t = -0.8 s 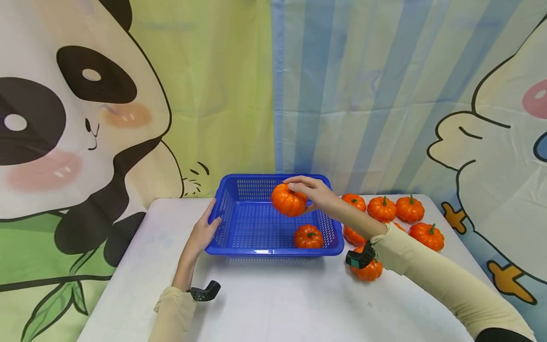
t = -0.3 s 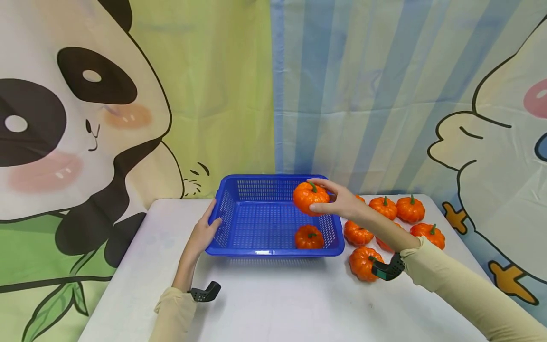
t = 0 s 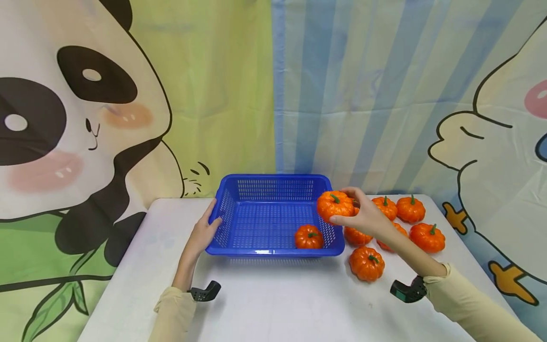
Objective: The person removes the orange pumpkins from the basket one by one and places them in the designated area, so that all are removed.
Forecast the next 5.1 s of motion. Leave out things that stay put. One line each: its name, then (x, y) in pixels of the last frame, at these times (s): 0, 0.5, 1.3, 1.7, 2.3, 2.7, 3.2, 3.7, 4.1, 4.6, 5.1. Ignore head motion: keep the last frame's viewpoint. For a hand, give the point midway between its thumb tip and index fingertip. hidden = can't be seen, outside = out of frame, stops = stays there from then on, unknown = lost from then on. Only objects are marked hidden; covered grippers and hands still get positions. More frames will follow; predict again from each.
small orange pumpkin: (335, 207) (373, 220) (413, 261) (408, 265) (405, 267) stops
right hand: (334, 203) (375, 215) (418, 257) (411, 261) (408, 264) (411, 250) (360, 248) (309, 233) (300, 230) (295, 237) (293, 237)

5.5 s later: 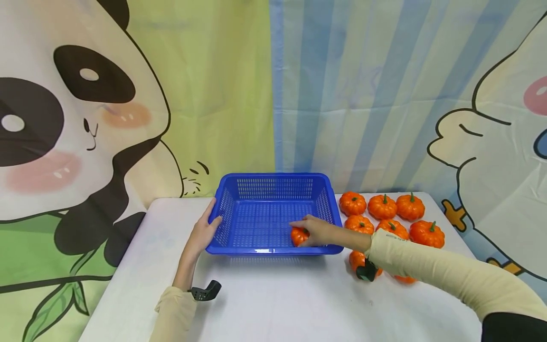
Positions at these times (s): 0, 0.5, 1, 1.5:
small orange pumpkin: (303, 236) (311, 223) (367, 243) hidden
right hand: (292, 236) (306, 222) (360, 234) unknown

